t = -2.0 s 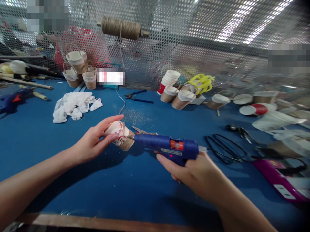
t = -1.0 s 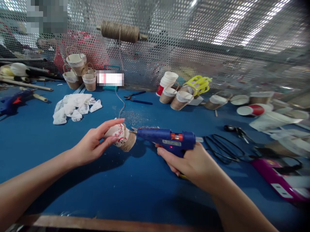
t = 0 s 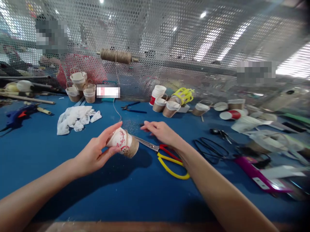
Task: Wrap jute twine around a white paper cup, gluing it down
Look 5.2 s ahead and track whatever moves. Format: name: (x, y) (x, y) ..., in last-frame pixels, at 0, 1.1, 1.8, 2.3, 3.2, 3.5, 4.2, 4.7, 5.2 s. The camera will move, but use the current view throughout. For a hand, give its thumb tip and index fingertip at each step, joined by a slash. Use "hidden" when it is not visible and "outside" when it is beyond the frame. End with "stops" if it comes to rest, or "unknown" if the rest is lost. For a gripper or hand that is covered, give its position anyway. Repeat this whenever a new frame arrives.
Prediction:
white paper cup partly wrapped in twine: (124, 142) (124, 148) (126, 148) (122, 141) (119, 142) (120, 145) (124, 153) (124, 154) (120, 147)
strand of jute twine: (119, 115) (142, 118) (135, 122) (121, 117) (116, 116) (116, 116) (127, 126) (126, 127) (116, 118)
left hand: (118, 146)/(121, 123) (121, 146)/(123, 127) (119, 151)/(125, 129) (117, 143)/(118, 123) (121, 146)/(119, 127) (121, 147)/(122, 130) (125, 156)/(128, 135) (125, 156)/(128, 136) (122, 150)/(123, 133)
right hand: (143, 122)/(142, 134) (135, 125)/(136, 127) (129, 132)/(130, 135) (130, 128)/(128, 135) (127, 152)/(129, 136) (131, 145)/(128, 137) (129, 139)/(132, 143) (128, 140)/(131, 145) (132, 138)/(130, 140)

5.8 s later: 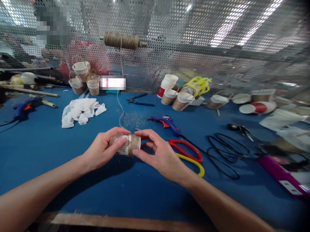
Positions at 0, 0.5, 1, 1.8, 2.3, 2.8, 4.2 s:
blue hot glue gun: (166, 122) (166, 122) (164, 118) (160, 147) (157, 153) (158, 154) (160, 148)
left hand: (126, 138)/(129, 136) (122, 133)/(123, 136) (123, 133)/(123, 137) (121, 130)/(121, 134) (122, 130)/(122, 134) (122, 130)/(122, 134) (122, 134)/(122, 137)
right hand: (135, 151)/(134, 135) (148, 129)/(149, 121) (167, 126)/(167, 120) (154, 153)/(162, 163) (156, 156)/(152, 159) (157, 156)/(153, 159) (158, 151)/(155, 154)

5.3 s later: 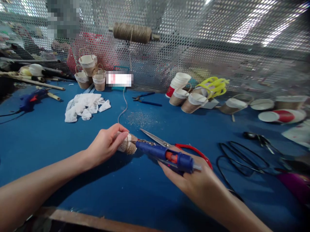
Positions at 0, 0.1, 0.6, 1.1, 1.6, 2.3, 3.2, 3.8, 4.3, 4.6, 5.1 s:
white paper cup partly wrapped in twine: (127, 143) (127, 143) (127, 142) (127, 142) (127, 144) (129, 146) (127, 144) (127, 142) (127, 138) (129, 132) (127, 126)
blue hot glue gun: (168, 156) (167, 156) (168, 157) (165, 158) (169, 154) (169, 149) (169, 152) (167, 158) (173, 148) (188, 119) (171, 118)
left hand: (126, 133)/(126, 136) (126, 134)/(126, 136) (126, 132)/(126, 135) (125, 131)/(125, 135) (126, 136)/(128, 137) (125, 138)/(129, 137) (125, 135)/(128, 135) (125, 133)/(127, 134) (125, 131)/(128, 127) (124, 133)/(127, 116) (121, 133)/(124, 106)
right hand: (166, 158)/(161, 163) (165, 158)/(162, 163) (164, 161)/(160, 163) (164, 161)/(158, 165) (161, 158)/(163, 163) (161, 155)/(177, 173) (160, 160)/(164, 163) (160, 161)/(159, 165) (160, 155)/(165, 162) (178, 122)/(178, 130) (169, 116)/(168, 115)

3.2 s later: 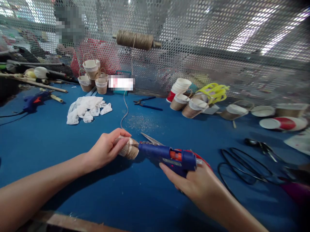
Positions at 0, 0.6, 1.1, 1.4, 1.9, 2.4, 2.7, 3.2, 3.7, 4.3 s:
white paper cup partly wrapped in twine: (128, 148) (128, 146) (128, 142) (131, 136) (129, 130) (136, 147) (135, 151) (136, 151) (136, 154) (126, 136)
blue hot glue gun: (170, 157) (168, 163) (174, 153) (189, 124) (172, 123) (175, 126) stops
strand of jute twine: (127, 111) (127, 111) (127, 111) (127, 111) (127, 111) (152, 110) (161, 108) (155, 110) (144, 115) (128, 106)
left hand: (126, 139)/(129, 139) (126, 137)/(128, 137) (126, 135)/(129, 130) (125, 137)/(129, 120) (123, 136)/(126, 110) (130, 150)/(136, 119) (132, 145)/(135, 119) (131, 149)/(136, 123) (130, 154)/(139, 129) (124, 130)/(124, 119)
right hand: (161, 165)/(165, 169) (161, 166)/(160, 171) (161, 160)/(167, 167) (179, 127)/(179, 136) (170, 120)/(169, 119) (146, 125)/(144, 127) (153, 123)/(152, 127) (147, 124)/(148, 131) (138, 133)/(140, 139) (133, 144)/(137, 128)

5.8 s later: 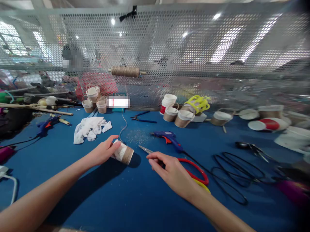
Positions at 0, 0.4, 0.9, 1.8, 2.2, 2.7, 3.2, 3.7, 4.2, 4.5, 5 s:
white paper cup partly wrapped in twine: (123, 153) (121, 154) (121, 154) (121, 154) (126, 148) (135, 155) (133, 157) (129, 155) (121, 154) stops
blue hot glue gun: (168, 137) (168, 137) (168, 137) (167, 133) (166, 134) (159, 141) (158, 148) (157, 144) (157, 157) (157, 162) (156, 163)
left hand: (120, 142)/(120, 138) (117, 136)/(117, 135) (114, 137)/(110, 145) (119, 137)/(113, 150) (128, 143)/(129, 148) (136, 157)/(139, 154) (136, 150)/(137, 154) (131, 147)/(132, 153) (123, 147)/(121, 152) (125, 148)/(124, 153) (125, 148)/(126, 153)
right hand: (150, 160)/(147, 161) (150, 166)/(146, 172) (160, 139)/(162, 146) (171, 140)/(171, 135) (155, 143)/(156, 146) (146, 151)/(145, 148) (145, 156)/(144, 155) (145, 154)/(146, 161) (147, 168)/(148, 168) (147, 170)/(150, 171) (147, 171)/(148, 166)

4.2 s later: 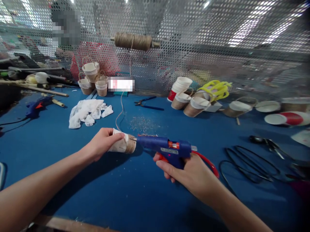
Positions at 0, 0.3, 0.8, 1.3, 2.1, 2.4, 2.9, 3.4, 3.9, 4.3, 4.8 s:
blue hot glue gun: (168, 149) (167, 155) (164, 155) (164, 158) (166, 154) (164, 157) (164, 157) (168, 154) (171, 151) (175, 152) (178, 153)
left hand: (126, 135)/(123, 140) (128, 136)/(127, 141) (129, 136)/(129, 141) (129, 136)/(128, 142) (129, 137)/(129, 142) (129, 138)/(129, 142) (129, 137)/(128, 142) (130, 143)/(131, 147) (130, 146)/(131, 149) (128, 148)/(130, 152) (128, 148)/(131, 152)
right hand: (154, 160)/(155, 159) (155, 163)/(158, 163) (153, 163)/(154, 157) (152, 166)/(152, 158) (156, 160)/(155, 154) (155, 161)/(155, 161) (156, 161)/(157, 161) (157, 160)/(159, 163) (159, 159)/(163, 165) (162, 159)/(166, 166) (163, 160)/(167, 165)

